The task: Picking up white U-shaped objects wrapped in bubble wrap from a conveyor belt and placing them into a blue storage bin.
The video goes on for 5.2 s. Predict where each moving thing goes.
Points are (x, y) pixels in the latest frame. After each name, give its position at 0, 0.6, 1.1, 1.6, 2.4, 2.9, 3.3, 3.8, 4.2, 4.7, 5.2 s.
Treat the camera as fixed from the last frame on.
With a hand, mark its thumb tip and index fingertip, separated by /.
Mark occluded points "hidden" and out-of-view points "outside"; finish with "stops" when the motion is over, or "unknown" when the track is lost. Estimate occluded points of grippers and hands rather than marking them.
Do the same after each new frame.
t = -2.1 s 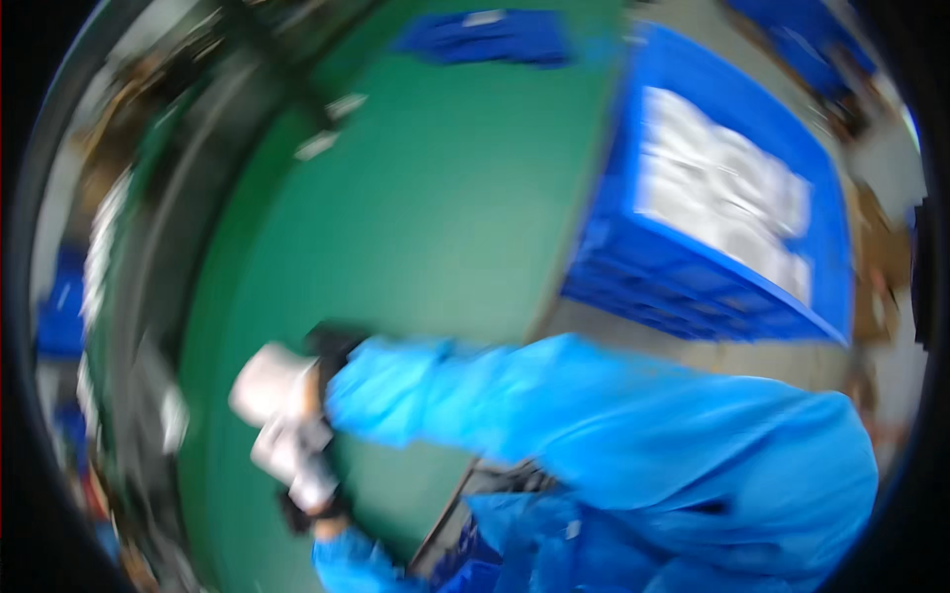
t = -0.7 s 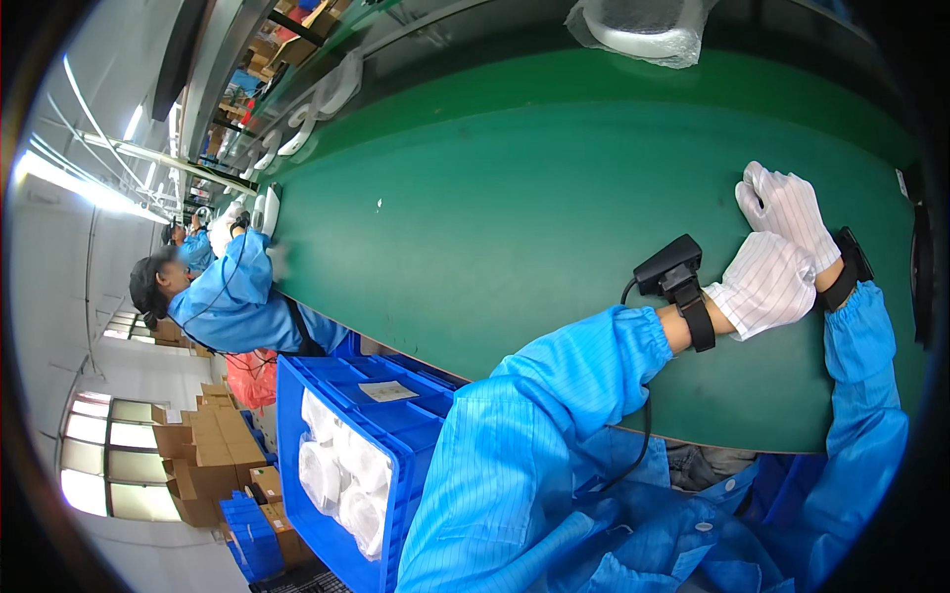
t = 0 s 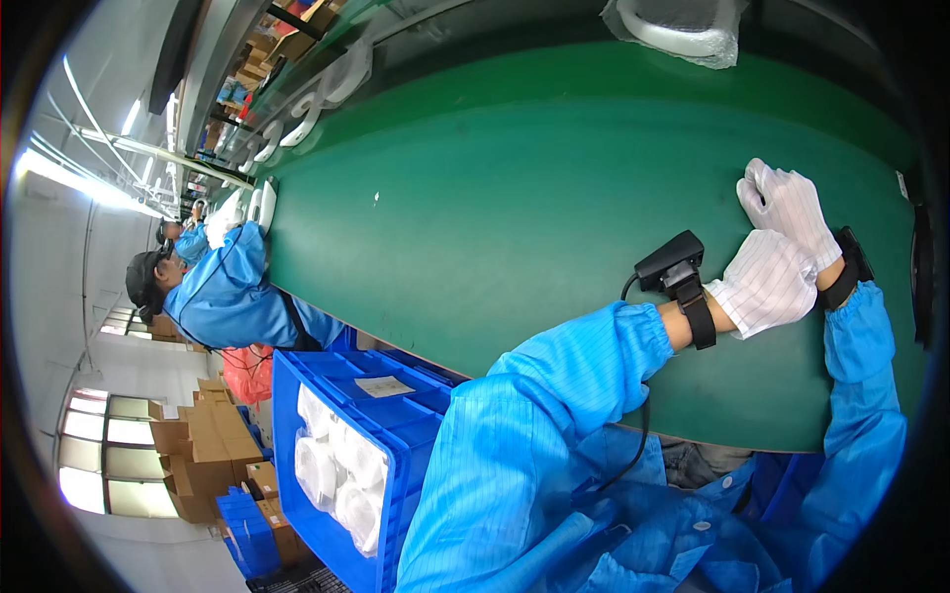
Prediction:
bubble-wrapped white U-shaped object: (675, 25) (675, 25) (675, 25) (744, 20) (826, 228) (822, 229) (819, 227) (817, 227) (815, 227) (816, 228) (826, 239)
left hand: (799, 286)/(795, 280) (799, 282)/(795, 277) (789, 282)/(787, 290) (766, 214)/(784, 229) (750, 162)/(731, 126) (756, 163)/(736, 131) (760, 167)/(742, 134) (758, 166)/(742, 134) (761, 166)/(744, 134) (759, 167)/(743, 135) (744, 159)/(732, 129)
right hand: (750, 183)/(760, 184) (748, 183)/(757, 181) (780, 50)/(782, 51) (786, 68)/(787, 80) (840, 270)/(847, 256) (845, 262)/(855, 240) (847, 260)/(860, 236) (846, 262)/(856, 245) (850, 257)/(859, 240) (848, 254)/(858, 240) (845, 289)/(858, 258)

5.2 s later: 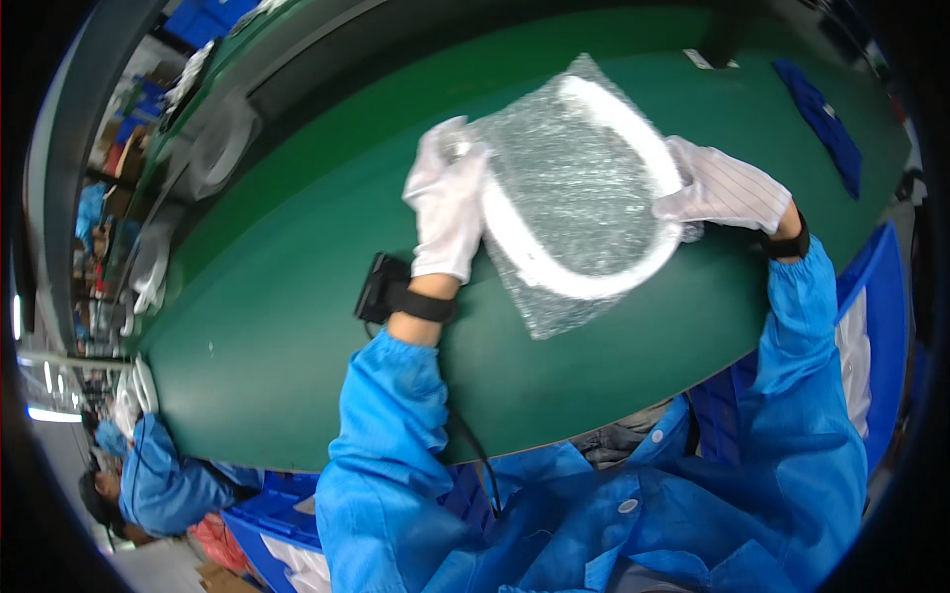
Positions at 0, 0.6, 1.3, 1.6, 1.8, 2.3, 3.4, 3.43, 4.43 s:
bubble-wrapped white U-shaped object: (576, 196) (644, 186) (653, 161) (611, 132) (593, 134) (607, 166) (654, 276) (655, 276) (600, 306)
bubble-wrapped white U-shaped object: (223, 145) (223, 145) (223, 145) (223, 145) (232, 135) (280, 145) (454, 328) (456, 328) (417, 257)
left hand: (481, 153)/(462, 129) (367, 173)/(364, 154) (292, 144)/(295, 150) (246, 162)/(236, 154) (265, 129)/(262, 115) (270, 174)/(272, 164) (444, 245)/(409, 197) (478, 277)/(420, 213) (455, 308)/(415, 285)
right hand: (667, 207)/(673, 163) (625, 206)/(626, 187) (636, 201)/(637, 186) (644, 187)/(656, 168) (647, 199)/(662, 178) (668, 179)/(664, 149) (631, 237)/(662, 213) (627, 237)/(660, 213) (563, 251)/(574, 232)

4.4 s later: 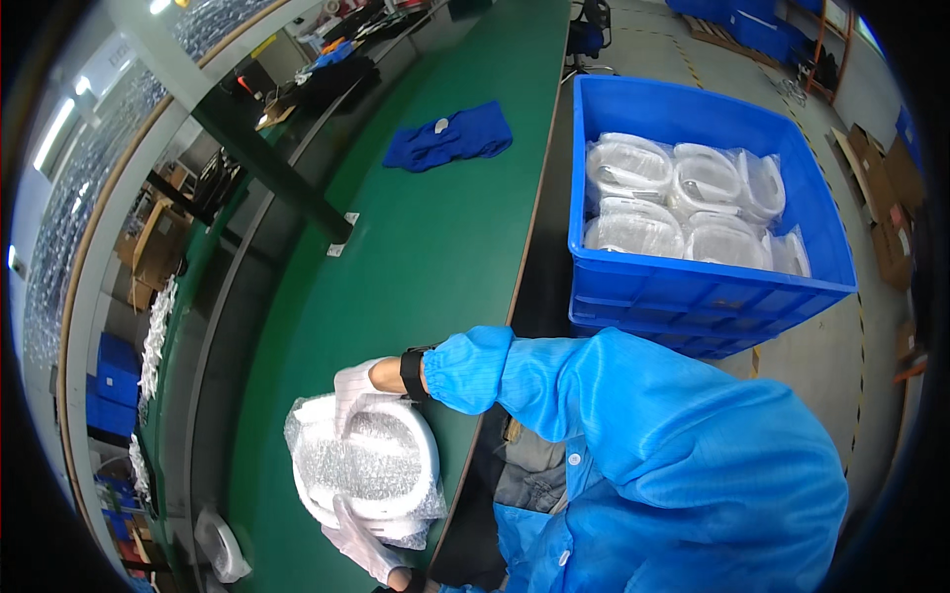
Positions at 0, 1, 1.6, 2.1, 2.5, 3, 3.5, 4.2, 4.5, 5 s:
bubble-wrapped white U-shaped object: (367, 457) (709, 195) (657, 164) (641, 164) (637, 164) (645, 156) (638, 147) stops
bubble-wrapped white U-shaped object: (371, 489) (696, 237) (656, 190) (642, 187) (638, 188) (646, 175) hidden hidden hidden hidden
bubble-wrapped white U-shaped object: (220, 544) (220, 544) (220, 544) (220, 544) (220, 544) (220, 544) (220, 544) (220, 544) (231, 432) (240, 395)
left hand: (337, 504)/(329, 508) (697, 206)/(673, 228) (642, 172)/(639, 203) (633, 198)/(619, 214) (631, 197)/(626, 205) (621, 173)/(624, 188) (589, 134)/(568, 128) (301, 458)/(277, 464) (229, 465)/(241, 466) (237, 424)/(242, 429)
right hand: (345, 445)/(360, 425) (747, 180)/(728, 168) (665, 132)/(661, 133) (621, 130)/(624, 122) (663, 151)/(678, 160) (657, 153)/(670, 149) (588, 136)/(595, 130) (356, 393)/(352, 382) (348, 392)/(347, 387) (343, 389)/(345, 386)

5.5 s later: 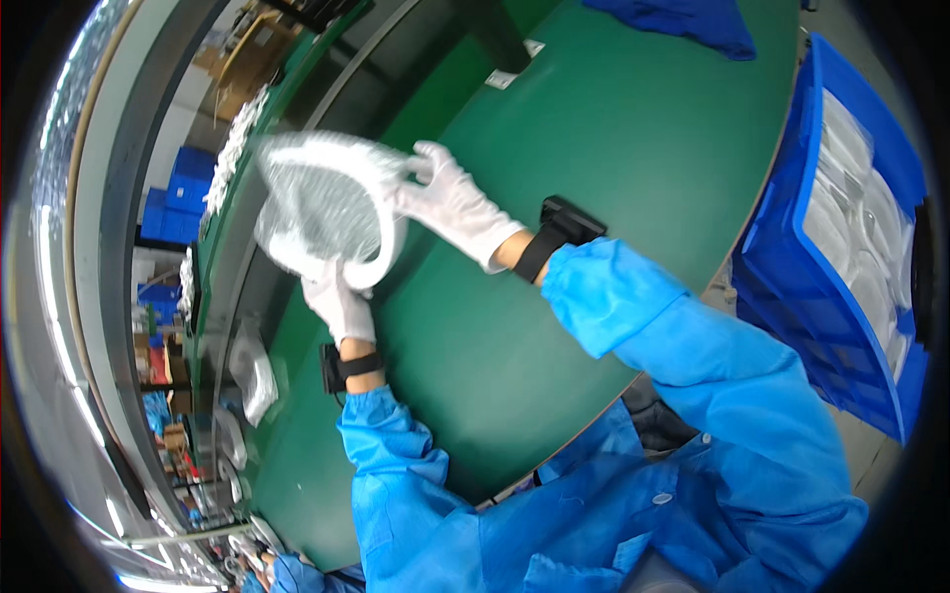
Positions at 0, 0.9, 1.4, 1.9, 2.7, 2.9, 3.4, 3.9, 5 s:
bubble-wrapped white U-shaped object: (330, 208) (367, 187) (334, 203) (371, 188) (439, 256) (424, 260) (416, 269) (418, 270) (382, 263)
bubble-wrapped white U-shaped object: (252, 372) (261, 343) (263, 340) (354, 349) (438, 343) (446, 344) (444, 342) (441, 342) (373, 318)
left hand: (337, 258)/(327, 262) (246, 361)/(256, 373) (251, 346)/(258, 345) (314, 348)/(311, 317) (326, 255)/(325, 229) (384, 296)/(344, 252) (366, 303)/(333, 282) (380, 316)/(336, 293) (325, 309)/(333, 289)
right hand: (383, 209)/(416, 158) (414, 206)/(422, 229) (372, 212)/(375, 202) (447, 176)/(427, 163) (445, 186)/(467, 204) (428, 186)/(478, 194) (384, 208)/(421, 198) (407, 258)/(408, 225) (385, 239)/(409, 221)

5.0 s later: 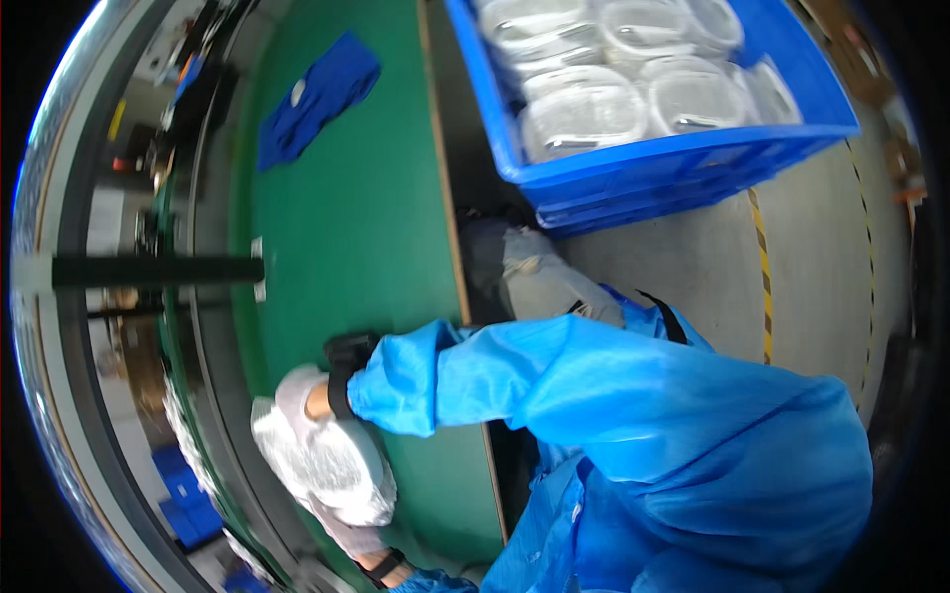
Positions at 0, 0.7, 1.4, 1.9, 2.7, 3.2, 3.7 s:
bubble-wrapped white U-shaped object: (322, 452) (576, 29) (590, 105) (596, 115) (583, 102) (589, 101) (582, 107)
bubble-wrapped white U-shaped object: (349, 489) (585, 115) (603, 153) stops
left hand: (320, 506)/(317, 488) (525, 126)/(512, 119) (583, 182)/(600, 170) (505, 259)/(514, 207) (373, 452)/(368, 430) (363, 469)/(360, 455) (342, 470)/(338, 456)
right hand: (308, 439)/(311, 415) outside (593, 82)/(575, 77) (567, 90)/(553, 62) (561, 128)/(534, 100) (600, 57)/(592, 33) (601, 93)/(583, 59)

